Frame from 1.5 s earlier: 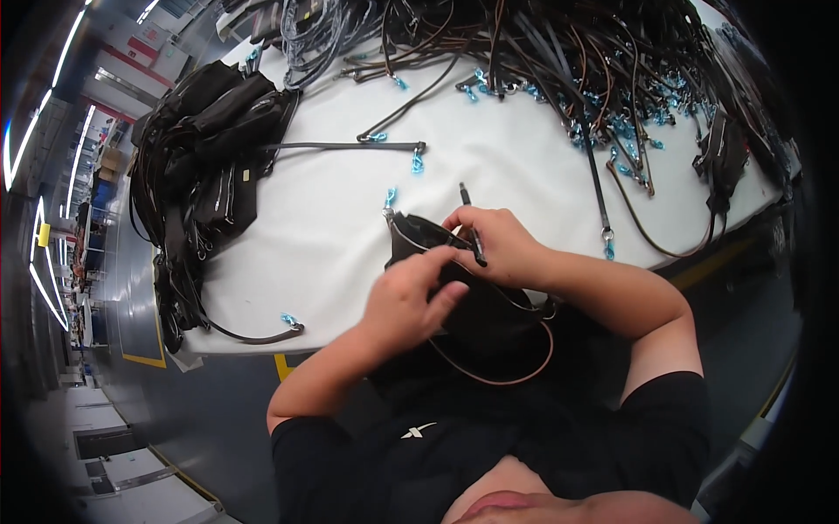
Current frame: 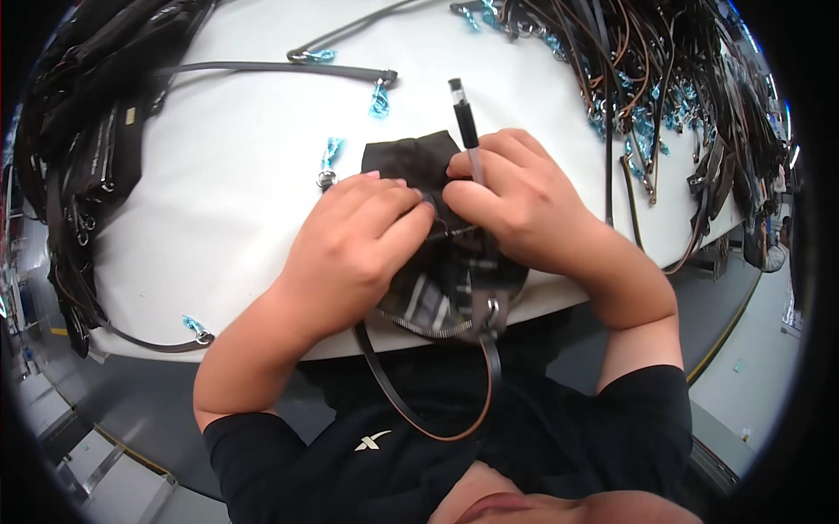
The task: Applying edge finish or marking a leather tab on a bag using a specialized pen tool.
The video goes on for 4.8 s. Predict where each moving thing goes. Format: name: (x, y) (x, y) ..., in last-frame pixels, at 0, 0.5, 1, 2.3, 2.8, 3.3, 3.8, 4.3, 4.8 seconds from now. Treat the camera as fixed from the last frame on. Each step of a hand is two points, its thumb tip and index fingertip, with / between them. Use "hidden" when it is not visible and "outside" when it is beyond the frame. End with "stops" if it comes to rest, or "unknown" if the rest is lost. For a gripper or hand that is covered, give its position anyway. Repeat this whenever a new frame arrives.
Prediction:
dark brown bag with plaid lining and strap: (433, 236) (405, 260) (414, 240) (429, 219) stops
black pen: (471, 147) (496, 279) (500, 164) (458, 221) (484, 221) (486, 249) (489, 250) (484, 236) (477, 232)
left hand: (398, 235)/(418, 209) (394, 208)/(394, 176) (366, 280)/(377, 171) (394, 284)/(420, 236) (414, 302)/(421, 243) (416, 304)/(415, 250) (411, 304)/(417, 244) (413, 305)/(430, 244) (409, 306)/(430, 243)
right hand: (466, 216)/(464, 201) (460, 278)/(462, 283) (456, 228)/(455, 167) (465, 252)/(465, 240) (479, 246)/(475, 222) (488, 267)/(492, 255) (495, 258)/(505, 248) (491, 244)/(495, 236) (479, 238)/(482, 227)

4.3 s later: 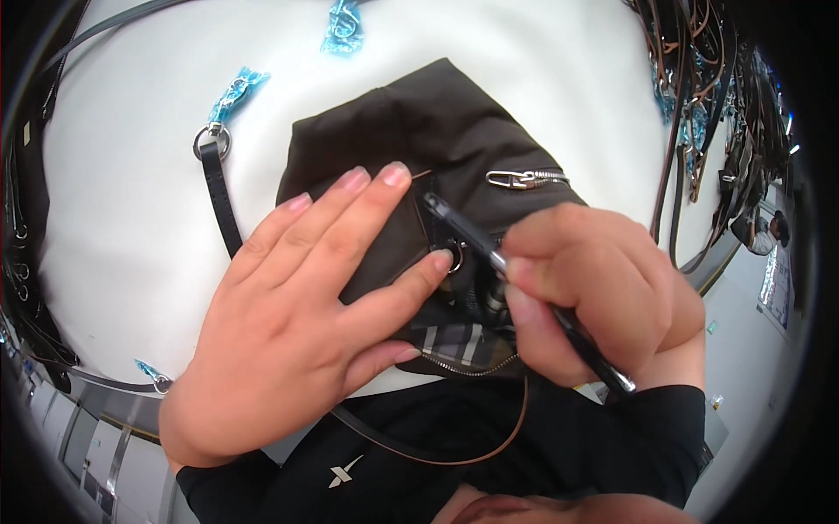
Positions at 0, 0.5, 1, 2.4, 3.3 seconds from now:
black pen: (518, 278) (510, 274) (505, 268) (502, 309) (498, 268)
left hand: (406, 358)/(426, 267) (399, 359)/(427, 267) (401, 363)/(427, 268) (401, 357)/(401, 271) (402, 359)/(391, 272)
right hand: (524, 282)/(541, 291) (508, 274)/(524, 279) (508, 278)/(524, 279) (520, 301)/(528, 311) (503, 270)/(517, 286)

